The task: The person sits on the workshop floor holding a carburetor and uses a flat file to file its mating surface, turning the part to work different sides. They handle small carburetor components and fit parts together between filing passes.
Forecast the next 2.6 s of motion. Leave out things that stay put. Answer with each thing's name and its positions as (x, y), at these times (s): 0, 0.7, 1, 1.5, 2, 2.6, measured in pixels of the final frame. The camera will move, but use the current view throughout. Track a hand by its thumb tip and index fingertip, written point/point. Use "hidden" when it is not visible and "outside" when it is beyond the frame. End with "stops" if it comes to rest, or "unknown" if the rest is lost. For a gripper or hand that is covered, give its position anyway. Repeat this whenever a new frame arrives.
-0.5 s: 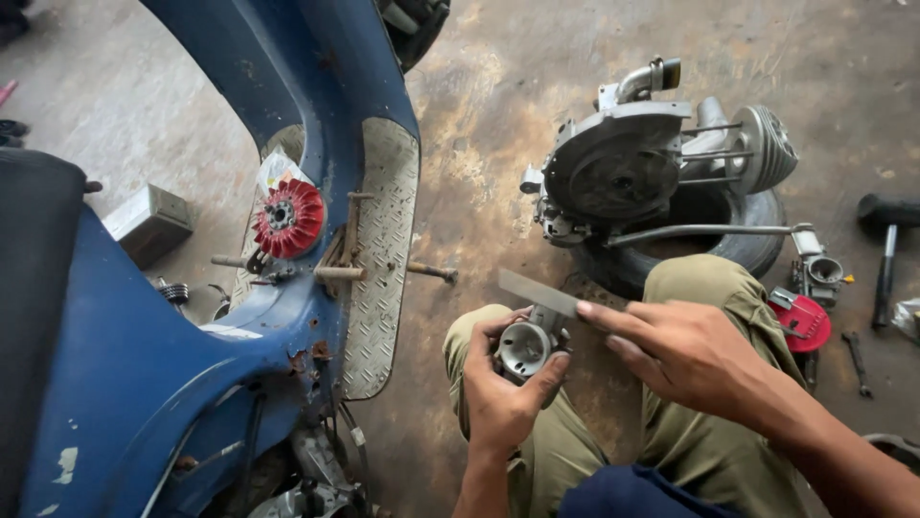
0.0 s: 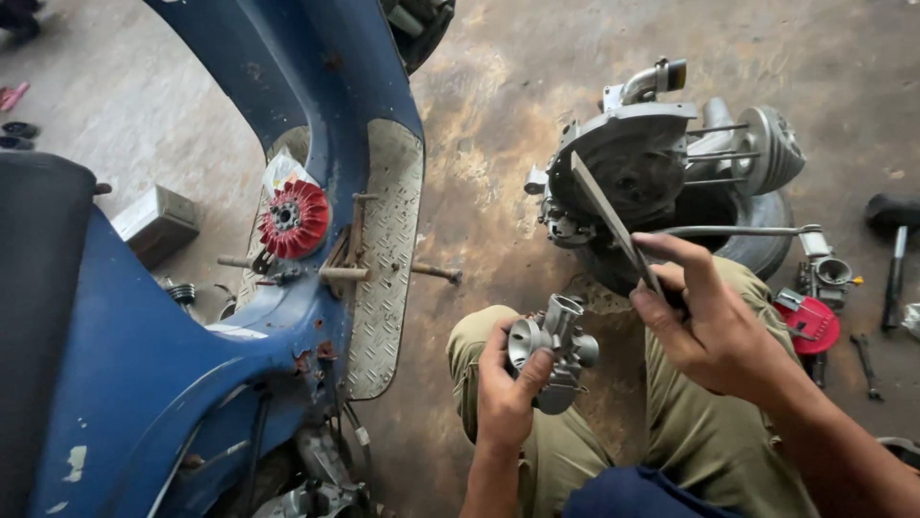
silver metal carburetor: (552, 353) (556, 361) (542, 359) (547, 365) (544, 304) (549, 300)
flat metal file with dark handle: (624, 239) (584, 311) (611, 301) (587, 310) (588, 301) (594, 335)
left hand: (544, 356)/(534, 325) (537, 347)/(544, 323) (503, 344)/(533, 322) (501, 331)/(544, 323) (571, 334)/(517, 294) (580, 310)/(529, 276)
right hand: (644, 303)/(645, 240) (639, 354)/(608, 315) (661, 344)/(637, 307) (642, 354)/(608, 314) (619, 365)/(599, 307) (626, 396)/(607, 345)

